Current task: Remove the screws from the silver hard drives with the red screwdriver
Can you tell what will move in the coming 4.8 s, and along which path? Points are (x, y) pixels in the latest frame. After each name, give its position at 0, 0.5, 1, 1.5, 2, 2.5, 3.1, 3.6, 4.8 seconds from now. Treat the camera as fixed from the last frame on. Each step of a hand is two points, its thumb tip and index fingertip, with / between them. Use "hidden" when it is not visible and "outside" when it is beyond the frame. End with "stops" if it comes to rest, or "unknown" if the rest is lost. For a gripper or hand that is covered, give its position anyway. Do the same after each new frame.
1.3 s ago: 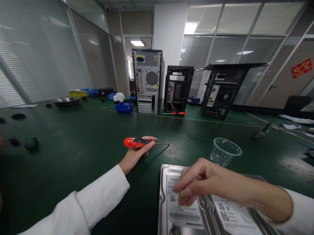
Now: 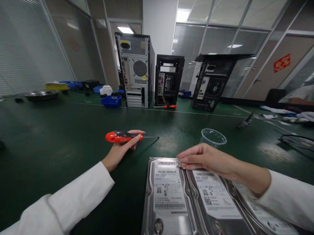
small silver screw: (177, 158) (181, 168) (182, 183) hidden hidden hidden hidden hidden hidden
right hand: (180, 162)/(177, 158) (182, 171)/(180, 168) (181, 193)/(180, 183) (174, 204)/(170, 191) outside outside outside outside outside

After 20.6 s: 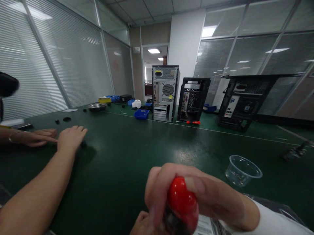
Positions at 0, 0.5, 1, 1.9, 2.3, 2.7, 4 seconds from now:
red and black screwdriver: (181, 206) (173, 203) (185, 201) (178, 197) (172, 196) (180, 192) (179, 200)
left hand: (161, 206)/(154, 202) (100, 139)/(90, 143) (103, 131)/(87, 143) (84, 122)/(80, 135) (101, 136)/(90, 144) (109, 133)/(96, 147) (84, 139)/(80, 141)

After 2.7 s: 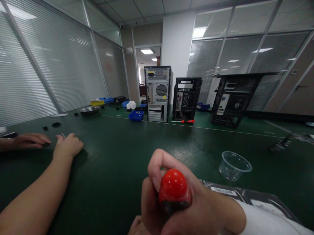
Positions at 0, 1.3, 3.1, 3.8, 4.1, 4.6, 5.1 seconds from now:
red and black screwdriver: (175, 193) (174, 201) (174, 194) (166, 212) (174, 197) (173, 188) (163, 199)
left hand: (103, 138)/(89, 153) (76, 146)/(72, 147) unknown

